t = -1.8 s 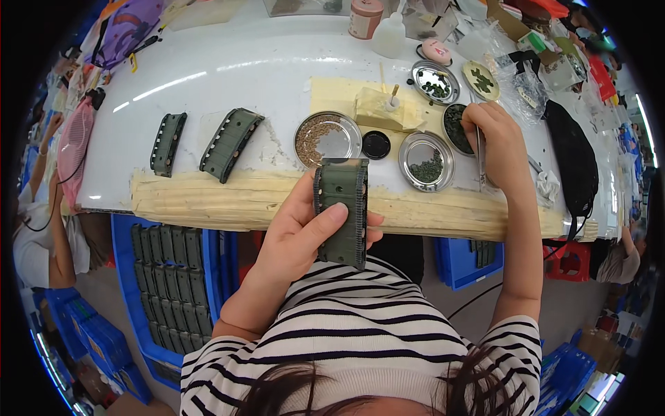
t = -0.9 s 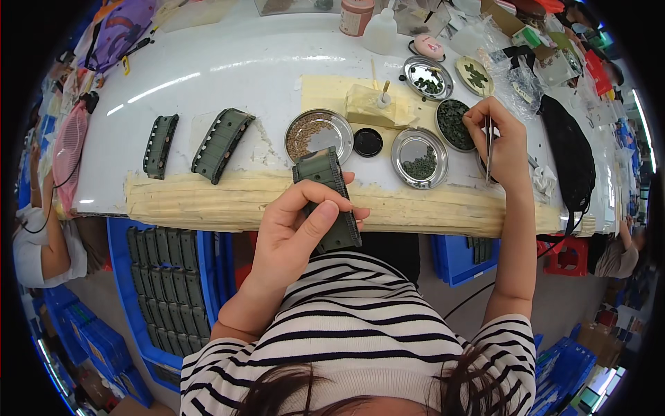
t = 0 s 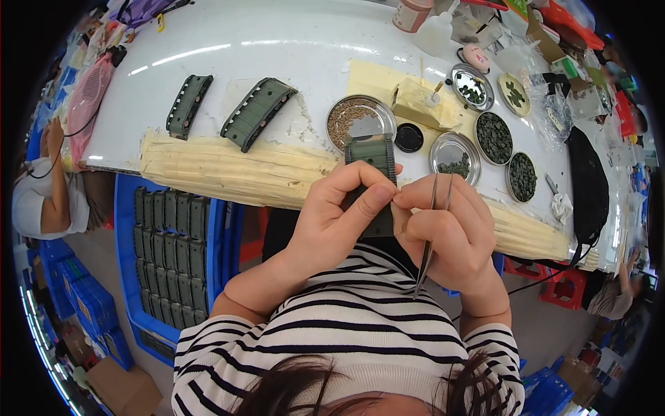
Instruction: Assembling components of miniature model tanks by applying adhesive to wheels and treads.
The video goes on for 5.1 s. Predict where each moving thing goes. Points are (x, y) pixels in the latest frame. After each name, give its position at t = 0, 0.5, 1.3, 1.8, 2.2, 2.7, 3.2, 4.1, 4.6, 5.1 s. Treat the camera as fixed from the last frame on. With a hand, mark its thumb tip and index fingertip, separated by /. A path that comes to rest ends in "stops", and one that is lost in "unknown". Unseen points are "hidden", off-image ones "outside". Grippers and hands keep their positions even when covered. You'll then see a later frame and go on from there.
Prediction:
green model tank hull: (371, 172) (371, 190) (382, 196) (381, 202) (379, 203) (378, 202) (374, 194) (360, 165) (384, 201) (389, 205)
metal tweezers: (431, 234) (458, 216) (442, 216) (463, 220) (530, 205) (530, 197) (543, 217) (439, 234) (440, 221) (431, 235)
left hand: (385, 187)/(392, 197) (377, 206)/(345, 125) (383, 212)/(375, 137) (378, 215)/(371, 143) (384, 215)/(380, 147) (384, 210)/(371, 138) (387, 216)/(399, 212) (388, 195)/(392, 178) (386, 215)/(388, 138) (388, 218)/(395, 142)
right hand: (399, 223)/(415, 222) (422, 199)/(443, 196) (411, 209)/(429, 199) (430, 197)/(452, 200) (525, 173)/(535, 178) (526, 175)/(534, 175) (537, 170)/(544, 184) (407, 206)/(428, 218) (409, 202)/(427, 201) (406, 217)/(420, 210)

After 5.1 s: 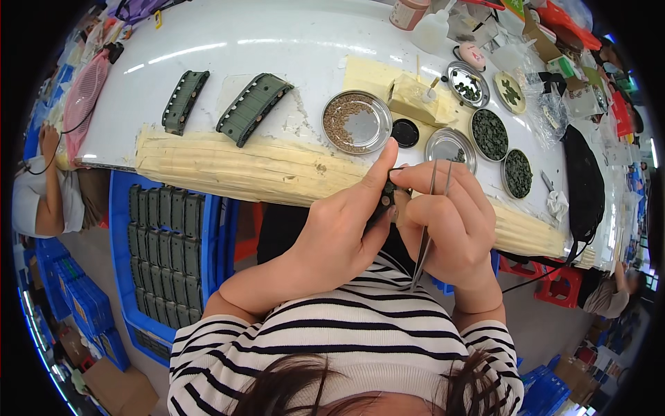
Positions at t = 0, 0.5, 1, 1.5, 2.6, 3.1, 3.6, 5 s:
green model tank hull: (384, 200) (367, 180) (361, 177) (365, 187) (352, 157) (375, 168) (378, 168) (226, 92)
metal tweezers: (427, 229) (506, 180) (466, 137) (488, 162) (475, 149) (473, 165) (476, 168) hidden
thin glue applicator stick: (433, 84) (433, 84) (433, 86) (433, 115) (446, 88) (420, 127) (422, 128) (429, 83)
left hand: (384, 213)/(390, 136) (378, 187)/(382, 147) (344, 129)/(389, 127) (353, 132)/(404, 134) (358, 163)/(367, 105) (351, 176)/(394, 117) (353, 177)/(396, 120) (238, 91)/(215, 69)
right hand: (402, 211)/(415, 204) (479, 116)/(477, 108) (437, 95)/(445, 84) (453, 108)/(449, 105) (455, 89)/(465, 91) (431, 117)/(428, 117) (436, 118)/(434, 117) (558, 210)/(498, 128)

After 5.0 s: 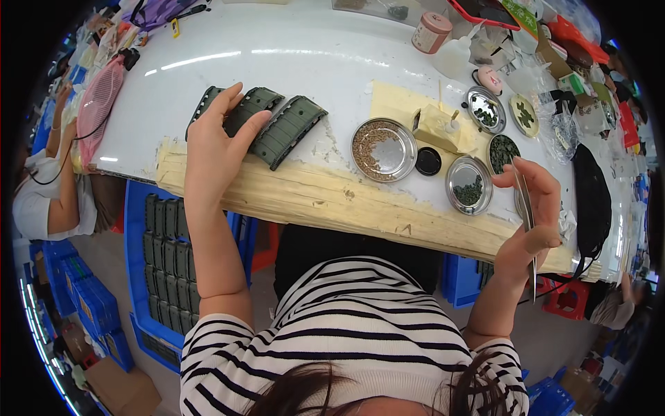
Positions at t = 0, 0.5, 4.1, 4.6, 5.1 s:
green model tank hull: (204, 107) (212, 118) (436, 243) (421, 243) (406, 207)
metal tweezers: hidden hidden (497, 256) (480, 265) (509, 211)
left hand: (265, 112)/(240, 87) (216, 118)/(190, 95) unknown
right hand: (564, 244)/(514, 159) (539, 243)/(499, 216) (443, 253)/(478, 255) (425, 268)/(469, 267) (492, 195)/(499, 180)

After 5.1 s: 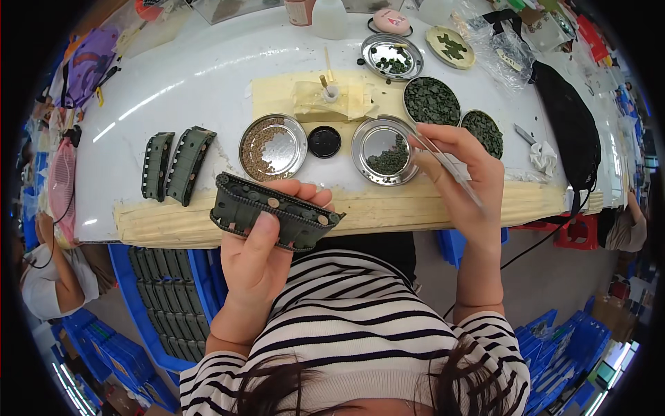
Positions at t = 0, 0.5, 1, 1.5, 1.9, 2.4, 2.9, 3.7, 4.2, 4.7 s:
green model tank hull: (274, 213) (292, 216) (334, 229) (318, 223) (308, 221) (308, 220) (307, 219) (236, 207) (242, 199) (256, 198)
metal tweezers: (447, 166) (450, 152) (413, 176) (405, 213) (372, 282) (374, 280) (373, 279) (399, 148) (411, 192) (384, 215)
left hand: (260, 215)/(277, 170) (292, 217)/(273, 154) (303, 186)/(340, 213) (294, 190)/(315, 215) (287, 189)/(314, 202) (288, 189)/(315, 202) (290, 189)/(316, 202) (216, 209)/(229, 156) (228, 197)/(240, 162) (248, 194)/(253, 161)
right hand: (417, 155)/(423, 132) (409, 152)/(412, 144) (380, 178)/(352, 186) (359, 222)/(343, 202) (336, 248)/(317, 231) (336, 248)/(318, 228) (333, 246)/(319, 228) (350, 143)/(351, 139) (372, 180)/(353, 172) (338, 214)/(322, 199)

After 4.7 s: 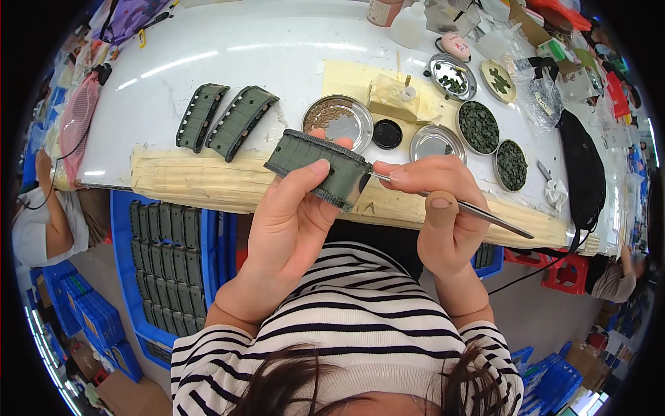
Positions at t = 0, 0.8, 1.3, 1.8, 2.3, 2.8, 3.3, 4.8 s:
green model tank hull: (318, 168) (320, 169) (321, 170) (319, 169) (323, 171) (327, 172) (329, 174) (297, 132)
metal tweezers: (453, 204) (447, 207) (446, 205) (443, 210) (438, 226) (442, 240) (445, 242) (472, 233)
right hand: (414, 196)/(399, 180) (401, 195)/(391, 180) (425, 197)/(392, 182) (413, 195)/(390, 185) (387, 216)/(386, 196) (390, 240)/(391, 203) (396, 240)/(390, 214) (468, 244)/(425, 204)

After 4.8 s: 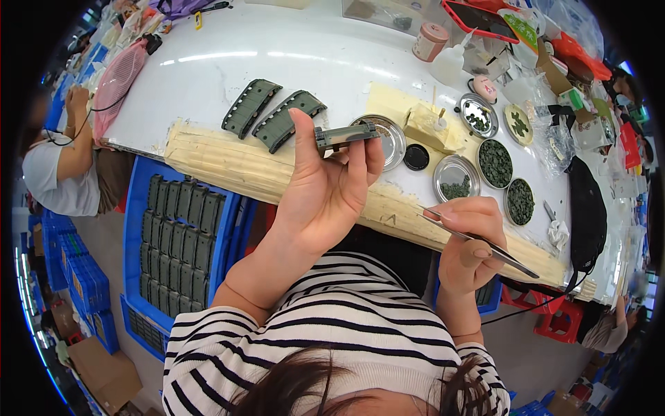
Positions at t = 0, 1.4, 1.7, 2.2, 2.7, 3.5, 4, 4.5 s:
green model tank hull: (346, 137) (327, 155) (365, 186) (364, 180) (363, 181) (328, 160) (343, 159) (345, 161)
metal tweezers: (482, 243) (439, 163) (440, 161) (414, 243) (410, 245) (469, 181) (449, 226) (444, 220)
left hand: (293, 114)/(352, 125) (315, 140)/(335, 154) (355, 153)/(364, 183) (356, 150)/(363, 175) (355, 152)/(366, 179) (326, 157)/(326, 124) (337, 150)/(346, 129) (338, 152)/(347, 130)
right hand: (478, 251)/(445, 216) (405, 153)/(389, 153) (418, 149)/(389, 161) (369, 227)/(372, 187) (366, 226)/(373, 190) (443, 164)/(435, 162) (417, 214)/(404, 200) (407, 211)/(398, 194)

